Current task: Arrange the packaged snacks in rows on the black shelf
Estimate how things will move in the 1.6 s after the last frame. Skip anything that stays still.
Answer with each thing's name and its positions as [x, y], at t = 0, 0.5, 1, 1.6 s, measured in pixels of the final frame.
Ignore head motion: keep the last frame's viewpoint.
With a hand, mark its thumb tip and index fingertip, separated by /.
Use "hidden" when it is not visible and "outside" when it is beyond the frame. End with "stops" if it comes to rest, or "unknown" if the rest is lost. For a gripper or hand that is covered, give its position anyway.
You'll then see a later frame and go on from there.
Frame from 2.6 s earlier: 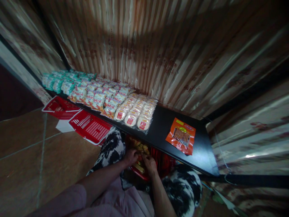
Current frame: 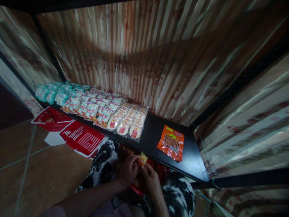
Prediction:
small yellow snack packet: [141, 160] [148, 146] [151, 138] [152, 129]
left hand: [134, 164]/[140, 158] [143, 153]/[147, 146] [148, 144]/[151, 138] [151, 135]/[152, 130]
right hand: [142, 165]/[139, 166] [150, 151]/[151, 148] [152, 142]/[153, 141] [154, 135]/[154, 132]

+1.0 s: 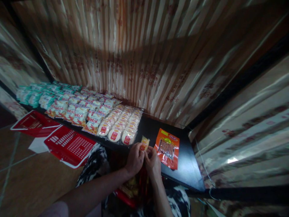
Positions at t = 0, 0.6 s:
small yellow snack packet: [144, 145] [146, 134]
left hand: [141, 152]/[144, 145] [144, 141]/[145, 135]
right hand: [145, 150]/[146, 148] [148, 141]/[148, 137]

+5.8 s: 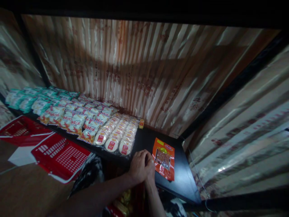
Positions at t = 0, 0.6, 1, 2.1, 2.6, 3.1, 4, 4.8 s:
left hand: [150, 161]/[149, 153] [131, 193]/[133, 191] [121, 186]/[122, 184] [126, 181]/[127, 182] [118, 190]/[122, 188] [116, 188]/[120, 187] [112, 183]/[118, 177] [117, 191]/[122, 187]
right hand: [144, 157]/[142, 152] [126, 194]/[124, 188] [127, 189]/[126, 180] unknown

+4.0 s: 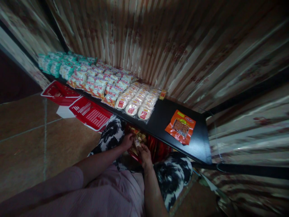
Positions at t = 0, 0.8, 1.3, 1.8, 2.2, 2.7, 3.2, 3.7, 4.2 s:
small yellow snack packet: [138, 145] [142, 144] [142, 142] [141, 146] [143, 144] [150, 141] [153, 136] [158, 129] [159, 124]
left hand: [132, 138]/[136, 136] [136, 144]/[139, 142] [136, 142]/[137, 145] [140, 139]/[141, 142] [142, 133]/[143, 137] [149, 138]/[149, 137] [152, 131]/[151, 134] [154, 126]/[156, 126] [157, 127]/[158, 123]

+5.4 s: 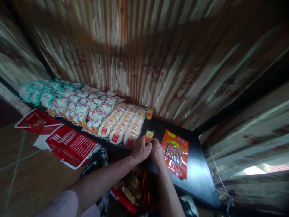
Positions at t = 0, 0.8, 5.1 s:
small yellow snack packet: [149, 137] [151, 126] [147, 120]
left hand: [148, 144]/[149, 139] [154, 134]/[155, 130] [151, 153]/[151, 152]
right hand: [149, 142]/[150, 142] [151, 132]/[151, 131] [148, 148]/[145, 143]

